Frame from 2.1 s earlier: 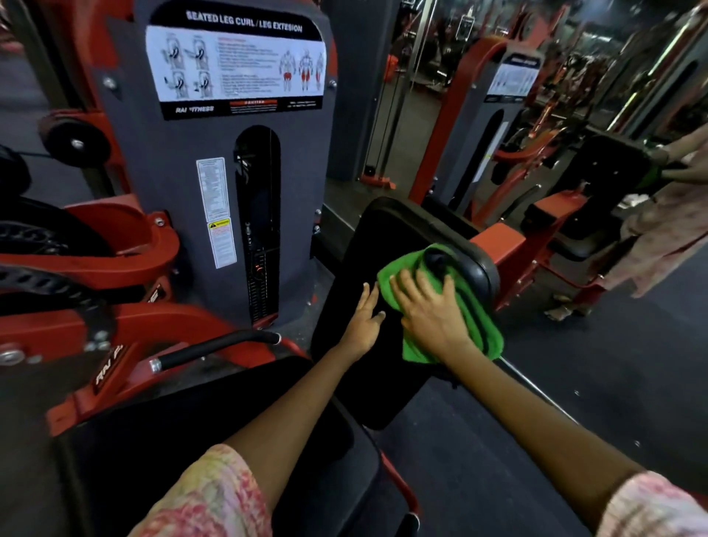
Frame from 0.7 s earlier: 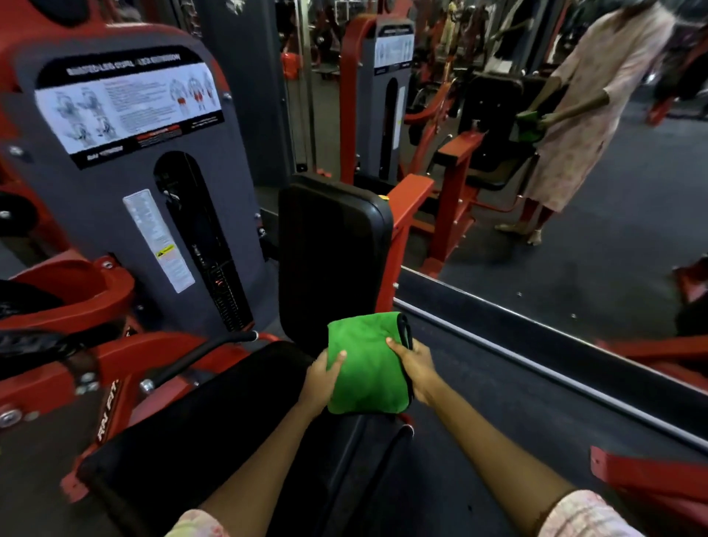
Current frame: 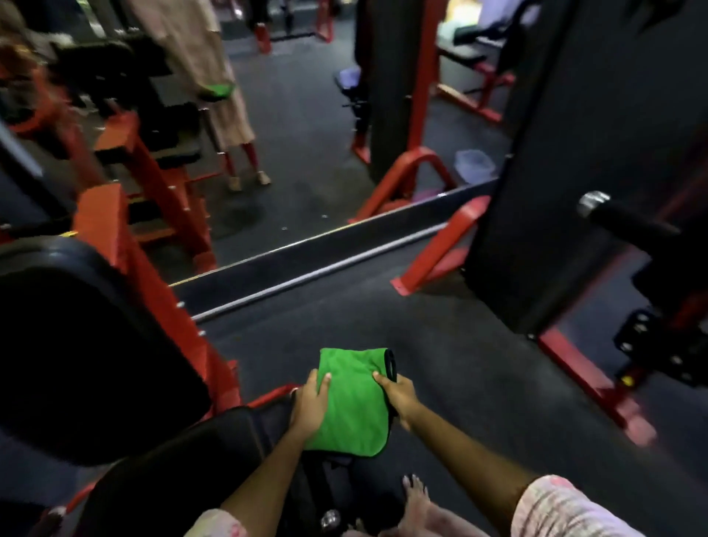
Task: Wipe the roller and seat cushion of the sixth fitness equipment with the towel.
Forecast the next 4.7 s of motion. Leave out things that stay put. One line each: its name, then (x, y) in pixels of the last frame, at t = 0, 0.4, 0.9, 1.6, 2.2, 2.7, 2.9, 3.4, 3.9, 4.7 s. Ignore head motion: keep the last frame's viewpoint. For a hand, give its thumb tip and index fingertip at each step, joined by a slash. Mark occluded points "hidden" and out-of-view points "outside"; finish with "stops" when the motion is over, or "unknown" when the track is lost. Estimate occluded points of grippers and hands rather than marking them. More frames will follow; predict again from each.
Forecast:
green towel: (353, 401) (450, 446) (566, 480) outside outside outside outside outside hidden outside
left hand: (331, 375)/(320, 378) (438, 405)/(427, 399) (571, 439)/(553, 421) outside outside outside outside outside outside outside
right hand: (372, 377)/(372, 378) (484, 439)/(480, 443) (615, 493)/(606, 491) outside outside outside outside unknown

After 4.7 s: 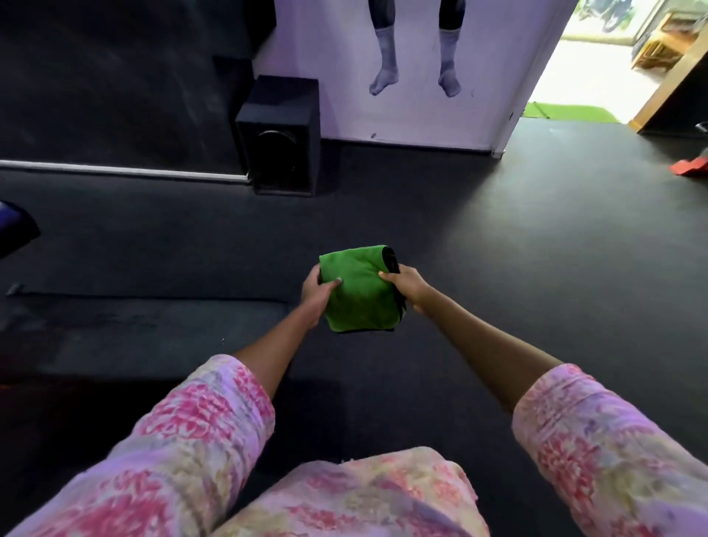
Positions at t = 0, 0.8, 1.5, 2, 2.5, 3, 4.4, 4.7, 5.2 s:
green towel: (361, 289) (290, 189) (147, 182) (62, 186) outside outside outside stops
left hand: (340, 278)/(330, 262) (274, 180)/(251, 178) (134, 177)/(100, 184) (44, 181)/(9, 195) outside outside outside outside outside
right hand: (379, 272)/(376, 268) (295, 168)/(290, 170) (145, 165)/(142, 170) (48, 169)/(44, 176) outside outside outside outside outside

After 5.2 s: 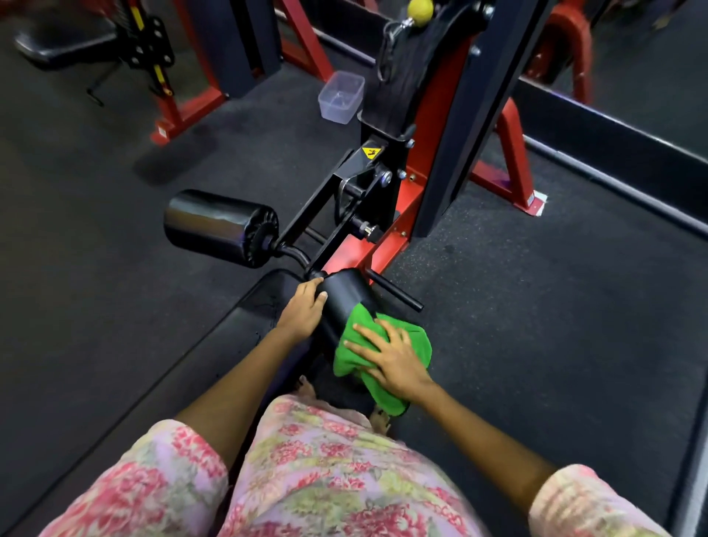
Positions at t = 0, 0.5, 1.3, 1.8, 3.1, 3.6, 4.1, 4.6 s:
green towel: (382, 358) (381, 351) (371, 315) (384, 341) (361, 323) (346, 312) (362, 306) (384, 339)
left hand: (322, 293)/(319, 279) (302, 276)/(318, 283) (309, 265)/(323, 279) (352, 267)/(347, 270) (288, 292)/(290, 291) (287, 275)/(306, 297) (278, 272)/(308, 300) (326, 271)/(327, 280)
right hand: (361, 357)/(351, 334) (354, 351)/(343, 332) (348, 288)/(353, 271) (357, 325)/(354, 305) (334, 301)/(337, 280) (324, 301)/(314, 278) (348, 287)/(345, 267) (368, 322)/(366, 297)

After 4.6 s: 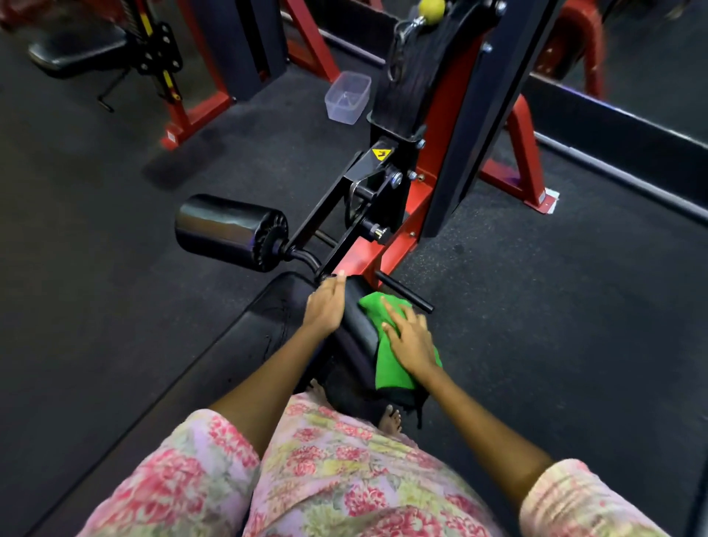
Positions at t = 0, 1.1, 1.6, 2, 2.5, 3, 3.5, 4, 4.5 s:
green towel: (397, 344) (399, 337) (391, 331) (390, 347) (391, 340) (380, 336) (386, 341) (384, 346) (393, 362)
left hand: (337, 275)/(338, 284) (334, 286)/(334, 298) (331, 285)/(331, 297) (341, 287)/(340, 284) (348, 300)/(341, 287) (324, 316)/(319, 306) (318, 297)/(321, 312) (307, 278)/(311, 297) (345, 280)/(334, 281)
right hand: (380, 327)/(378, 301) (395, 314)/(398, 295) (383, 308)/(382, 289) (371, 328)/(367, 301) (379, 316)/(378, 292) (362, 320)/(354, 296) (368, 326)/(353, 305) (369, 339)/(348, 317) (379, 355)/(361, 327)

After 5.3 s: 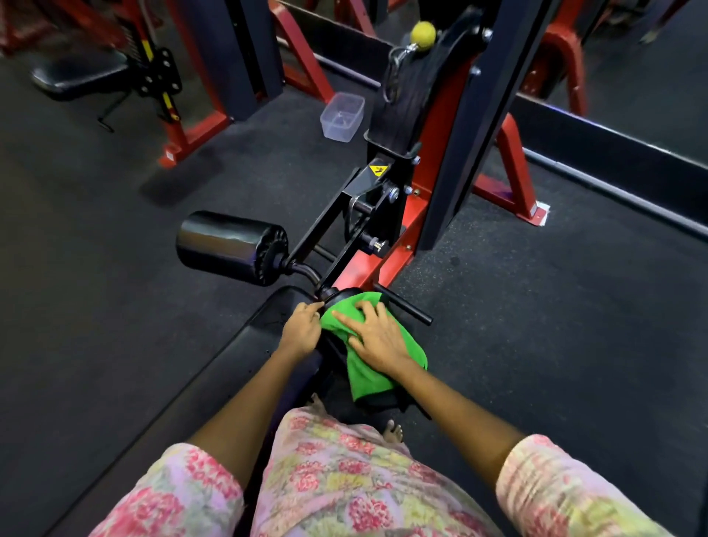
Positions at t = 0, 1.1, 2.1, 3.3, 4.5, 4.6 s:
green towel: (373, 345) (398, 354) (382, 338) (404, 373) (392, 334) (396, 351)
left hand: (314, 315)/(319, 305) (320, 300)/(308, 317) (338, 319)/(329, 296) (352, 295)/(343, 284) (315, 307)/(315, 303) (315, 309)/(314, 305)
right hand: (349, 332)/(336, 307) (388, 332)/(384, 307) (371, 313)/(369, 291) (390, 373)/(374, 339) (382, 314)/(387, 300) (388, 326)/(393, 307)

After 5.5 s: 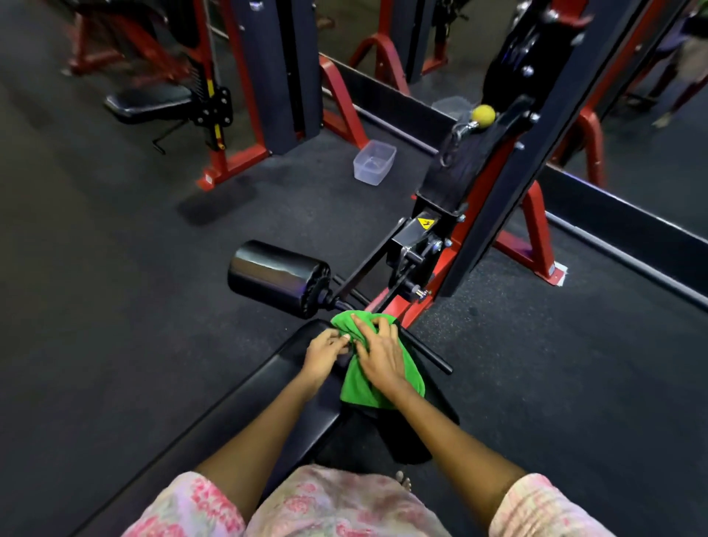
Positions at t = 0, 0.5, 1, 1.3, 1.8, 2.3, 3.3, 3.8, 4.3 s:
green towel: (376, 360) (301, 296) (299, 278) (272, 263) (285, 265) (310, 267) (278, 261) (290, 266) (294, 270)
left hand: (340, 339)/(343, 340) (272, 294)/(268, 281) (241, 272)/(236, 251) (227, 261)/(233, 250) (218, 239)/(239, 249) (235, 220)/(249, 240) (213, 252)/(236, 257) (206, 261)/(232, 270) (205, 243)/(232, 265)
right hand: (353, 338)/(349, 311) (283, 281)/(276, 257) (277, 272)/(268, 256) (249, 254)/(240, 240) (258, 262)/(245, 248) (288, 266)/(277, 251) (252, 244)/(250, 230) (273, 244)/(274, 234) (276, 264)/(269, 243)

